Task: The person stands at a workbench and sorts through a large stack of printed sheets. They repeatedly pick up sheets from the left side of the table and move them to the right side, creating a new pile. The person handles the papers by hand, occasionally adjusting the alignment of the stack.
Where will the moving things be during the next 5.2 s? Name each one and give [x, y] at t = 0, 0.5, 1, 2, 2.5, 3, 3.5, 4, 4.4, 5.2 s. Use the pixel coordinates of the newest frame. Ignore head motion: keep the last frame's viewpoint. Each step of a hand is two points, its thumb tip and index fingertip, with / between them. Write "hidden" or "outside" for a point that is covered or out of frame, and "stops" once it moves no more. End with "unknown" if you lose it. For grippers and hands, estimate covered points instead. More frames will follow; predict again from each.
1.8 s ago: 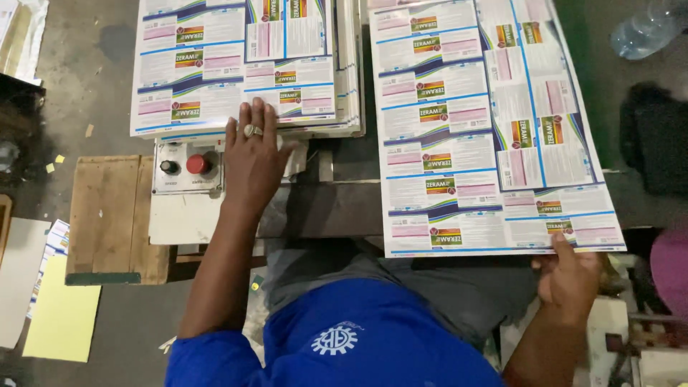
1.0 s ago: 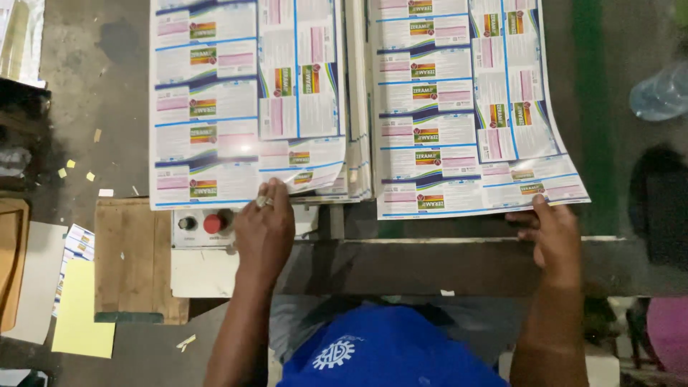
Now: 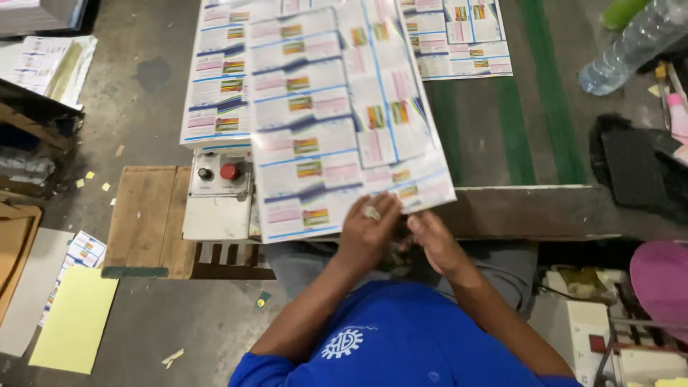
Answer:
printed label sheet: [344, 116] [435, 120] [454, 104] outside outside hidden hidden hidden hidden hidden
printed label sheet: [226, 59] [226, 59] [273, 51] [383, 38] [465, 99] [452, 77] [445, 38] outside outside hidden
printed label sheet: hidden hidden hidden outside outside outside outside outside [416, 64] [454, 32]
left hand: [399, 225]/[397, 198] [323, 177]/[314, 152] [307, 142]/[301, 127] [419, 194]/[418, 168] [326, 149]/[312, 121] [309, 136]/[311, 129] [305, 131]/[307, 123] [415, 186]/[414, 164] [336, 143]/[327, 126] [311, 135]/[311, 125]
right hand: [412, 219]/[402, 204] [498, 213]/[498, 202] [505, 186]/[502, 178] [430, 178]/[424, 170] [525, 197]/[527, 187] [504, 165]/[503, 160] [498, 120]/[493, 120] [422, 183]/[412, 176] [507, 181]/[506, 174] [511, 151]/[507, 148]

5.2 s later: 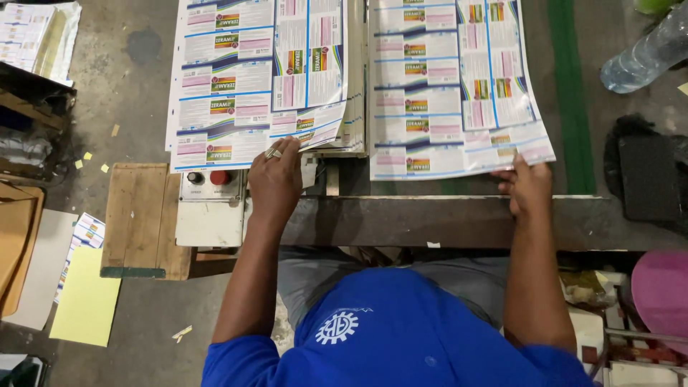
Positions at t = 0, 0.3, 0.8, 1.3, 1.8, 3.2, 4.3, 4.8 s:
printed label sheet: [456, 73] [464, 43] [464, 43] hidden hidden hidden hidden hidden
printed label sheet: [263, 67] [269, 77] [356, 109] [472, 124] [458, 106] hidden hidden hidden
printed label sheet: hidden [176, 75] [176, 75] [176, 75] [280, 80] [475, 131] [473, 60] [473, 60]
printed label sheet: hidden hidden hidden hidden [185, 79] [185, 79] [315, 110] [405, 131]
left hand: [296, 152]/[296, 141] [312, 168]/[314, 155] [400, 205]/[394, 179] [307, 161]/[287, 133] [308, 159]/[307, 147] [313, 167]/[286, 133] [372, 193]/[372, 178] [356, 179]/[347, 154]
right hand: [517, 156]/[514, 150] [491, 173]/[493, 161] [451, 194]/[443, 189] [553, 222]/[551, 216] [520, 201]/[518, 195] [552, 233]/[552, 225] [462, 207]/[461, 190] [494, 205]/[492, 199]

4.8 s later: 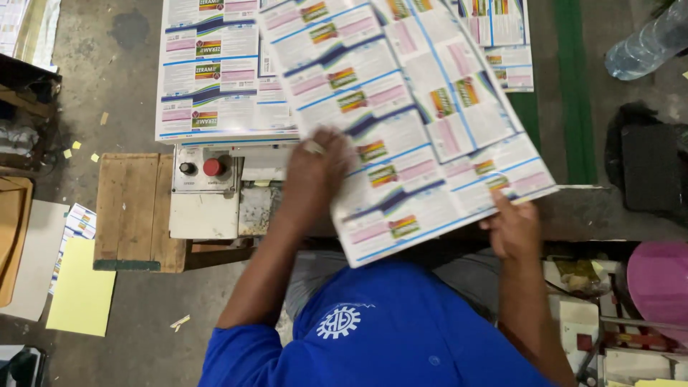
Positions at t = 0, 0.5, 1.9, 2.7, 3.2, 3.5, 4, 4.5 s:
printed label sheet: [403, 116] [481, 131] [487, 45] hidden hidden hidden hidden hidden
printed label sheet: [224, 56] [256, 58] [360, 100] [484, 124] [469, 81] [488, 49] [488, 49] hidden
printed label sheet: hidden hidden [202, 61] [262, 63] [286, 72] [295, 80] [375, 113] [482, 124]
left hand: [353, 166]/[344, 140] [295, 147]/[287, 126] [390, 193]/[386, 168] [286, 133]/[287, 124] [318, 154]/[317, 143] [340, 173]/[340, 157] [379, 183]/[367, 155] [302, 152]/[286, 124]
right hand: [493, 193]/[491, 186] [542, 225]/[540, 221] [466, 193]/[460, 190] [546, 237]/[543, 231] [520, 184]/[519, 177] [492, 197]/[497, 183] [472, 198]/[468, 193] [555, 229]/[555, 223]

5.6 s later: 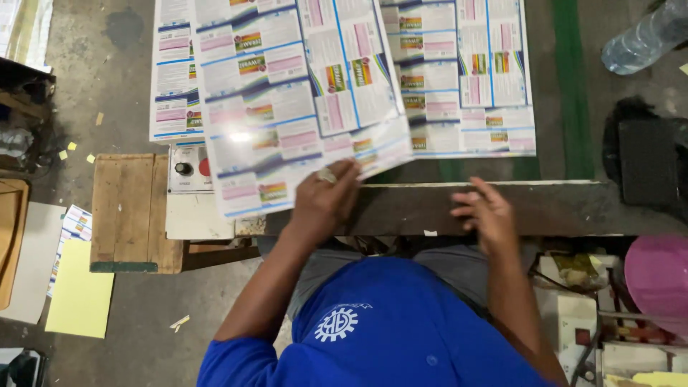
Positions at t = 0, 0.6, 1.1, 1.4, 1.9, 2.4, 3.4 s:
printed label sheet: [301, 86] [399, 120] [475, 125] [454, 119] [446, 68] stops
printed label sheet: [174, 65] [174, 65] [247, 63] [267, 76] [271, 75] [355, 93] [458, 117]
printed label sheet: hidden hidden hidden [171, 62] [171, 62] [171, 62] [250, 42]
left hand: [356, 181]/[356, 166] [321, 145]/[299, 117] [275, 135]/[273, 120] [293, 146]/[293, 137] [314, 163]/[314, 150] [398, 197]/[391, 168] [292, 137]/[287, 135]
right hand: [474, 195]/[476, 178] [506, 193]/[503, 186] [544, 228]/[542, 222] [522, 222]/[519, 215] [512, 193]/[519, 180] [456, 185]/[454, 173] [518, 218]/[515, 213]

